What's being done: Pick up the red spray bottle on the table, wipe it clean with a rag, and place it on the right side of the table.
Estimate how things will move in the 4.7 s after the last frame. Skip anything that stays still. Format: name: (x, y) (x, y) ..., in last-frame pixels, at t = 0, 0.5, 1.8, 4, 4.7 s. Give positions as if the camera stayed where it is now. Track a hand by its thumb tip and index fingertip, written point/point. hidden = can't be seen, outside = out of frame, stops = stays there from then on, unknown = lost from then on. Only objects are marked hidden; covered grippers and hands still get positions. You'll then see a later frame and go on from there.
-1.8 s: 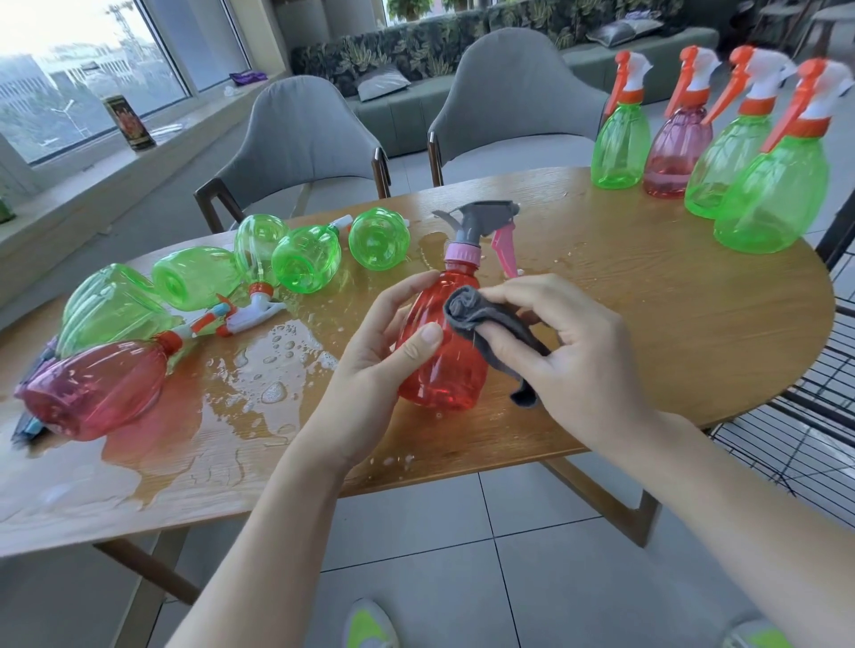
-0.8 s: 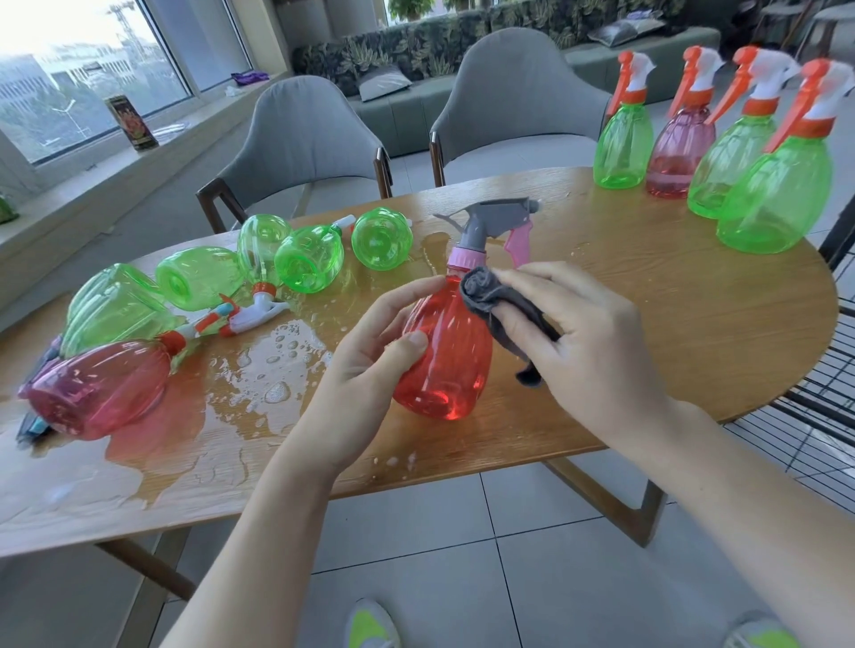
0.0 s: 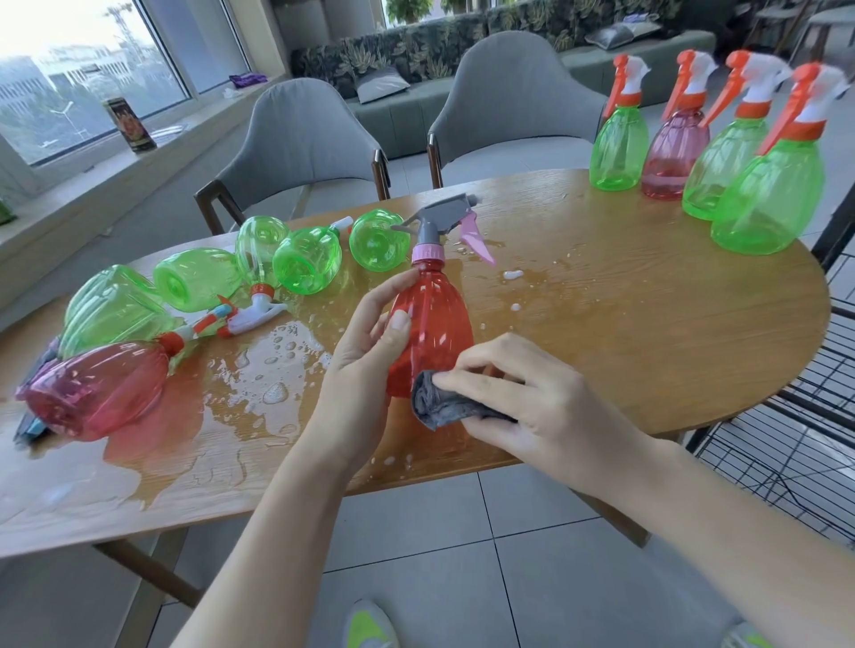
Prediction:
red spray bottle with grey and pink trigger: (432, 325) (441, 344) (448, 340) (471, 295) (480, 295)
dark grey rag: (448, 401) (498, 321) (494, 311) (535, 286) (555, 307)
left hand: (408, 314)/(422, 278) (412, 325)/(430, 289) (435, 335)/(435, 287) (460, 249)/(454, 257) (467, 261)/(449, 258)
right hand: (469, 390)/(448, 368) (502, 308)/(501, 274) (510, 309)/(509, 276) (556, 274)/(551, 247) (559, 295)/(563, 271)

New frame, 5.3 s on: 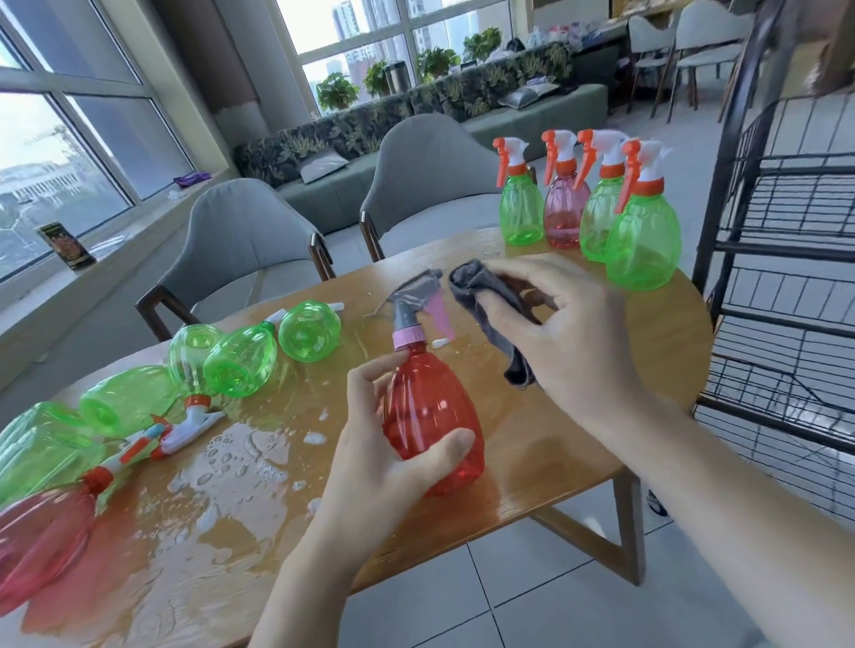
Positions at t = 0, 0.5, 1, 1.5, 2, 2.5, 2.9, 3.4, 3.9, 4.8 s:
red spray bottle with grey and pink trigger: (427, 404) (461, 402) (447, 406) (434, 403) (438, 405) (437, 408) (427, 409) (449, 419) (451, 417) (446, 403)
dark grey rag: (492, 310) (484, 307) (508, 321) (503, 356) (509, 339) (509, 359) (538, 352) (566, 330) (527, 343) (508, 385)
left hand: (473, 440)/(408, 360) (494, 458)/(470, 360) (485, 453)/(451, 361) (477, 439)/(432, 357) (475, 444)/(432, 359) (475, 447)/(433, 358) (465, 449)/(428, 358) (465, 484)/(472, 380) (466, 477)/(476, 380) (492, 467)/(444, 358)
right hand: (489, 293)/(486, 265) (479, 306)/(478, 281) (504, 320)/(508, 302) (501, 360)/(499, 339) (506, 301)/(497, 295) (497, 319)/(485, 320) (520, 322)/(507, 310) (529, 290)/(521, 286) (487, 301)/(475, 295) (473, 325)/(471, 348)

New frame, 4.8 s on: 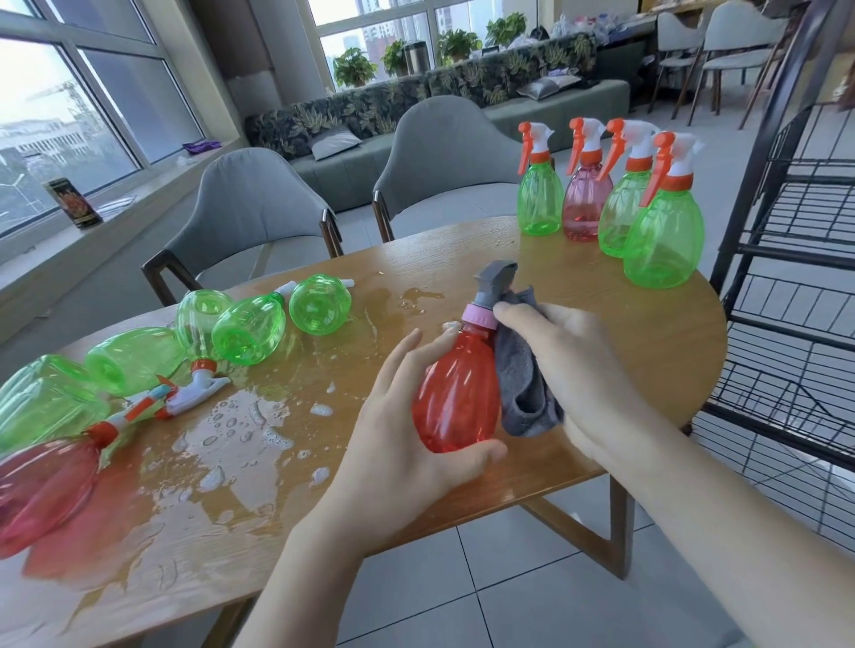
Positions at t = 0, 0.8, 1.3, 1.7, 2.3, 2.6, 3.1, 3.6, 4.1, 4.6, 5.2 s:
red spray bottle with grey and pink trigger: (461, 381) (461, 391) (455, 383) (452, 371) (451, 372) (437, 371) (451, 374) (452, 374) (451, 375) (454, 376) (462, 364)
dark grey rag: (522, 369) (520, 364) (508, 343) (500, 314) (472, 308) (499, 326) (506, 254) (464, 303) (492, 296) (514, 319) (573, 349)
left hand: (502, 448)/(462, 336) (493, 423)/(457, 333) (501, 422)/(448, 327) (492, 413)/(437, 321) (485, 415)/(440, 323) (473, 407)/(428, 326) (479, 419)/(446, 331) (479, 416)/(454, 330) (481, 423)/(454, 334) (482, 426)/(452, 333) (493, 404)/(453, 321)
right hand: (493, 306)/(487, 330) (465, 319)/(467, 325) (456, 297)/(477, 336) (463, 302)/(485, 347) (460, 308)/(463, 281) (489, 327)/(486, 302) (509, 247)/(511, 218) (465, 311)/(461, 287) (487, 295)/(479, 272) (498, 298)/(491, 282) (568, 305)/(572, 298)

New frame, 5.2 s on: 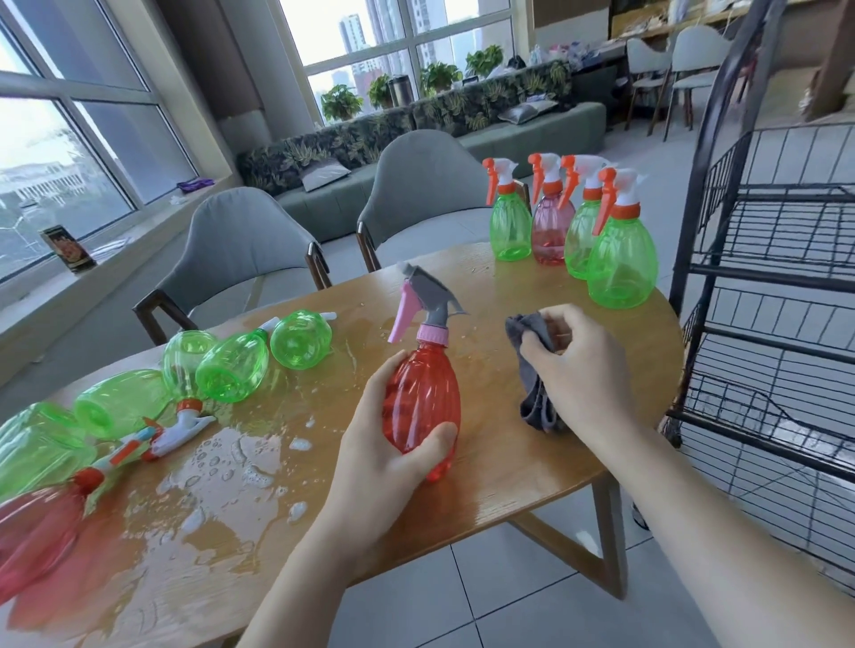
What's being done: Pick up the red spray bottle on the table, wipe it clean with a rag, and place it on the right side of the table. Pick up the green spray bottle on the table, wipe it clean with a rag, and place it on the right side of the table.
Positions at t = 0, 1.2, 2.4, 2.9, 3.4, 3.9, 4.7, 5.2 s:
red spray bottle with grey and pink trigger: (422, 397) (479, 245) stops
dark grey rag: (534, 374) (552, 346) (408, 412) (433, 434) (448, 442) (433, 466) (401, 397) (384, 433)
green spray bottle with white and orange trigger: (301, 339) (301, 339) (323, 373) (318, 428) (323, 425) (346, 434) (363, 426) (344, 435)
left hand: (455, 433)/(415, 355) (501, 262)/(439, 231) (333, 361)/(327, 336) (319, 396)/(317, 378) (361, 459)/(293, 380) (390, 475)/(307, 385) (386, 471)/(342, 377) (328, 439)/(321, 375)
right hand: (527, 333)/(531, 325) (537, 312)/(540, 307) (384, 374)/(388, 370) (404, 391)/(410, 381) (420, 398)/(425, 388) (391, 432)/(382, 423) (382, 390)/(365, 364) (373, 430)/(358, 401)

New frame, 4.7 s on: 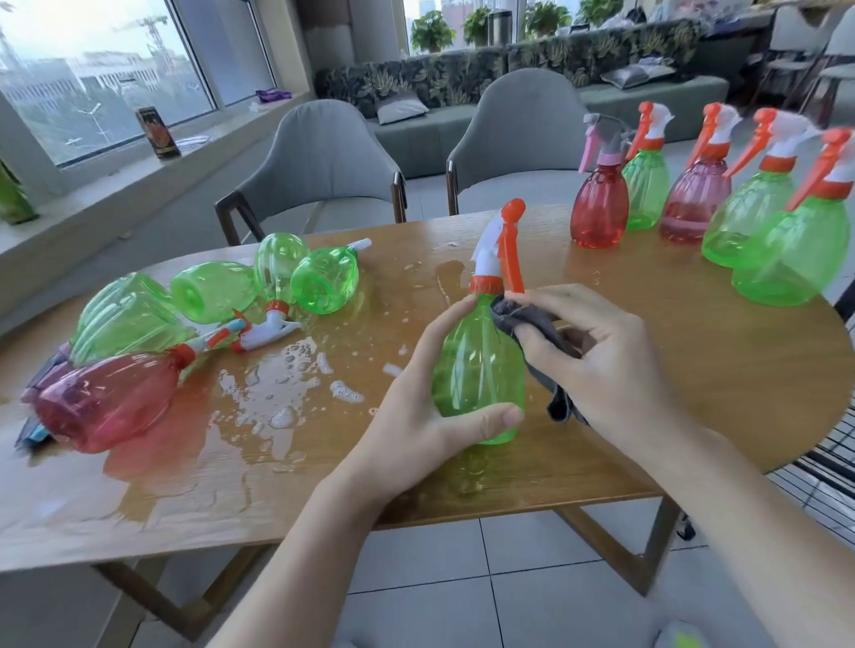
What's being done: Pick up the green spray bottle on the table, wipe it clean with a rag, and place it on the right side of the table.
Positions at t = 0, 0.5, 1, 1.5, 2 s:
dark grey rag: (540, 345) (521, 379) (507, 414) (537, 382) (539, 378)
green spray bottle with white and orange trigger: (480, 366) (460, 375) (454, 370) (470, 384) (472, 386)
left hand: (509, 418)/(477, 309) (466, 370)/(453, 302) (463, 375)/(457, 306) (455, 377)/(479, 327) (462, 377)/(485, 332)
right hand: (518, 333)/(506, 299) (507, 372)/(499, 338) (497, 406)/(479, 375) (524, 350)/(524, 325) (532, 333)/(559, 334)

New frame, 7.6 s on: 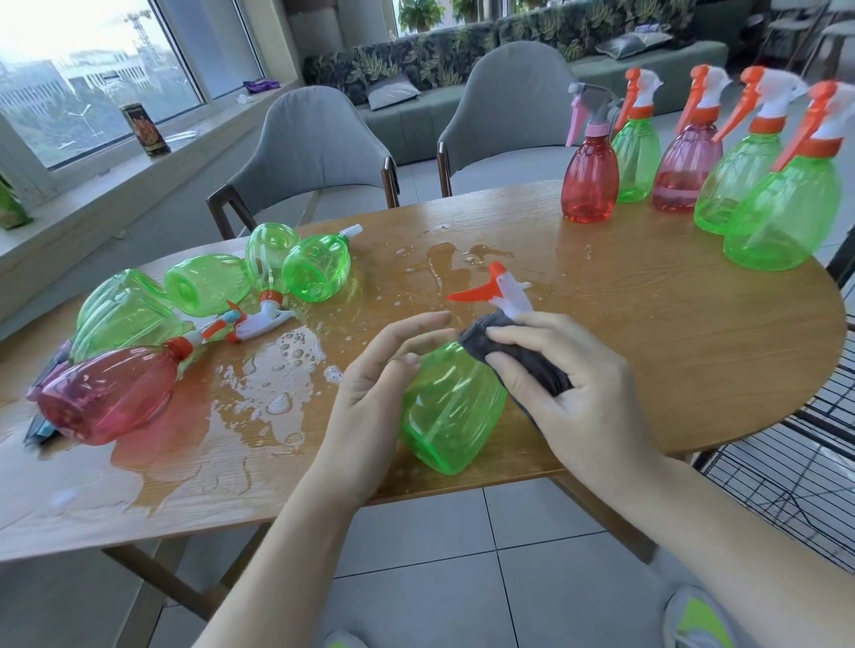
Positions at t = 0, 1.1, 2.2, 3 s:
dark grey rag: (516, 355) (499, 439) (529, 366) (449, 427)
green spray bottle with white and orange trigger: (456, 398) (454, 381) (461, 371) (444, 356)
left hand: (416, 355)/(452, 321) (424, 375)/(436, 329) (470, 378)/(467, 318) (441, 355)/(439, 307)
right hand: (505, 352)/(500, 328) (488, 451)/(482, 426) (514, 367)/(508, 340) (476, 429)/(463, 413)

